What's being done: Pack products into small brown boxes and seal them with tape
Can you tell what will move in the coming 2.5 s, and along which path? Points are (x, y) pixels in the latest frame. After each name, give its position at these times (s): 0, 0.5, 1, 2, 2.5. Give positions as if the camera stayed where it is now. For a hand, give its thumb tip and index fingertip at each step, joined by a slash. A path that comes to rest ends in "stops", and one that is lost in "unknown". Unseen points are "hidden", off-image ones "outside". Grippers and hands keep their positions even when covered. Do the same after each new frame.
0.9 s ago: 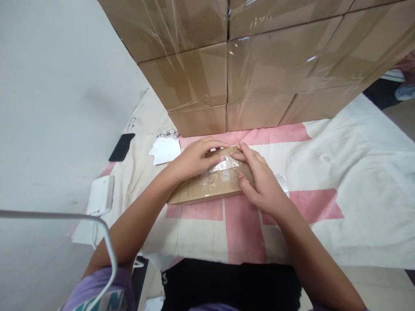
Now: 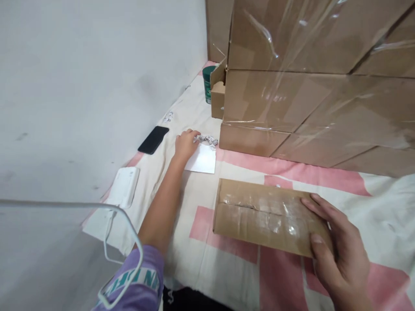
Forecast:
small brown cardboard box: (272, 216) (266, 216) (255, 215) (236, 215) (232, 216)
small white sticker sheet: (197, 138) (190, 140) (201, 138) (285, 192) (281, 191)
strip of clear tape: (290, 219) (284, 219) (274, 219) (265, 220) (263, 223)
left hand: (198, 142)/(200, 137) (189, 142)/(190, 144) (197, 139)/(203, 138) (236, 196)/(245, 188) (236, 195)/(244, 187)
right hand: (309, 231)/(316, 202) (301, 229)/(309, 203) (291, 232)/(298, 206) (307, 202)/(294, 198) (284, 190)/(282, 193)

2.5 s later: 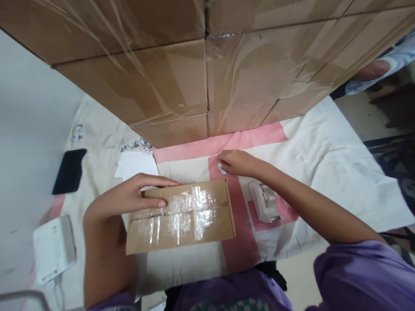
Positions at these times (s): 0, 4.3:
small brown cardboard box: (180, 216) (341, 125)
left hand: (168, 202)/(179, 187) outside/(100, 230)
right hand: (225, 165)/(224, 168) (249, 259)/(245, 257)

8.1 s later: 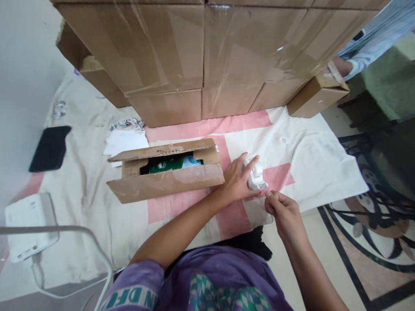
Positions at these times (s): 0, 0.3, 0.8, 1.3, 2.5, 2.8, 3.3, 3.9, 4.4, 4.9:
small brown cardboard box: (169, 170) (169, 170) (169, 170) (169, 170) (182, 168) (183, 167) (185, 169) (174, 197) (167, 192) (149, 174)
small white sticker sheet: (217, 148) (217, 148) (217, 148) (217, 148) (217, 148) (217, 148) (217, 148) (217, 148) (213, 146) (230, 150)
strip of clear tape: (265, 190) (262, 191) (260, 191) (252, 196) (188, 162) (186, 161) (182, 166) (158, 198) (161, 189) (160, 181)
left hand: (264, 194)/(256, 157) (263, 192)/(256, 158) (261, 190)/(258, 161) (254, 210)/(260, 187) (183, 167)/(178, 156) (174, 148)/(179, 144) (190, 169)/(182, 147) (164, 188)/(164, 170) (162, 183)/(163, 166) (192, 154)/(192, 150)
right hand: (266, 191)/(275, 210) (262, 189)/(271, 204) (258, 192)/(265, 205) (249, 208)/(247, 210) (204, 170)/(199, 137) (205, 170)/(199, 140) (212, 171)/(201, 150) (206, 183)/(195, 173) (212, 147)/(210, 146) (232, 150)/(228, 163)

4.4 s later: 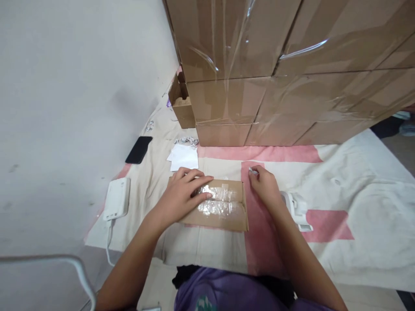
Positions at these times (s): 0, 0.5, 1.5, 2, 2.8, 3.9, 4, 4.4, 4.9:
small brown cardboard box: (209, 203) (205, 184) (207, 182) (207, 182) (207, 182) (215, 183) (218, 183) (220, 182) (232, 184)
small white sticker sheet: (252, 172) (272, 180) (277, 182) (269, 186) (262, 183) (257, 186) stops
strip of clear tape: (213, 199) (213, 192) (214, 180) (214, 180) (214, 180) hidden hidden hidden (230, 183)
left hand: (211, 194)/(213, 180) (244, 177)/(243, 174) (275, 190)/(274, 190) (272, 181)/(271, 185) (269, 182)/(275, 178) (261, 175)/(264, 168) (262, 176)/(264, 169) (262, 177)/(263, 169) (263, 215)/(271, 218)
right hand: (252, 173)/(249, 171) (278, 181)/(271, 192) (290, 186)/(281, 196) (275, 186)/(269, 194) (270, 188)/(266, 179) (244, 195)/(237, 195) (243, 201)/(235, 197) (239, 211)/(238, 185) (236, 215)/(247, 167)

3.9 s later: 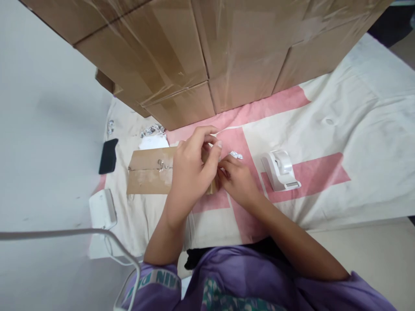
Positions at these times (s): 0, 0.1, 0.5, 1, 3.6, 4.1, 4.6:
small brown cardboard box: (169, 171) (170, 170) (169, 170) (159, 170) (372, 60) stops
small brown cardboard box: (120, 93) (120, 93) (120, 93) (120, 93) (227, 198) (269, 196) (242, 211)
purple tissue pack: hidden hidden hidden hidden (106, 135) (167, 162) (225, 188)
left hand: (219, 143)/(220, 134) (220, 144)/(221, 135) (220, 146)/(221, 135) (215, 196)/(222, 199) outside/(74, 164) unknown
right hand: (221, 170)/(214, 173) (220, 177)/(212, 176) (219, 189)/(210, 161) (206, 197)/(203, 139) (266, 254)/(246, 206) (282, 186)/(292, 182) (275, 200)/(233, 177)

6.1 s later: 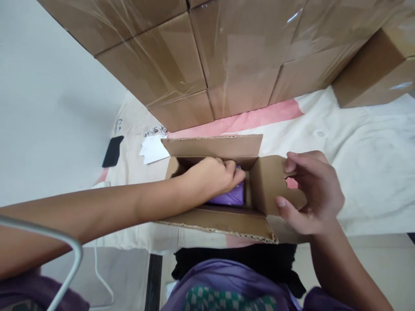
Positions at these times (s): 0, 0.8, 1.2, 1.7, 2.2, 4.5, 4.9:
small brown cardboard box: (220, 188) (207, 173) (199, 170) (174, 176) (184, 168) (152, 163) (174, 158)
purple tissue pack: (227, 188) (206, 183) (202, 176) (181, 179) hidden (156, 159) hidden
strip of clear tape: hidden hidden hidden hidden hidden (225, 174) (194, 150)
left hand: (226, 191)/(240, 180) (206, 182)/(227, 196) (146, 180)/(168, 166) (135, 175)/(159, 155) (191, 190)/(199, 172) (203, 164)/(212, 178) (193, 146)/(188, 156)
right hand: (276, 193)/(290, 153) (270, 184)/(270, 168) (260, 192)/(272, 157) (232, 185)/(237, 154) (256, 167)/(264, 152) (214, 178)/(224, 137) (204, 165)/(210, 129)

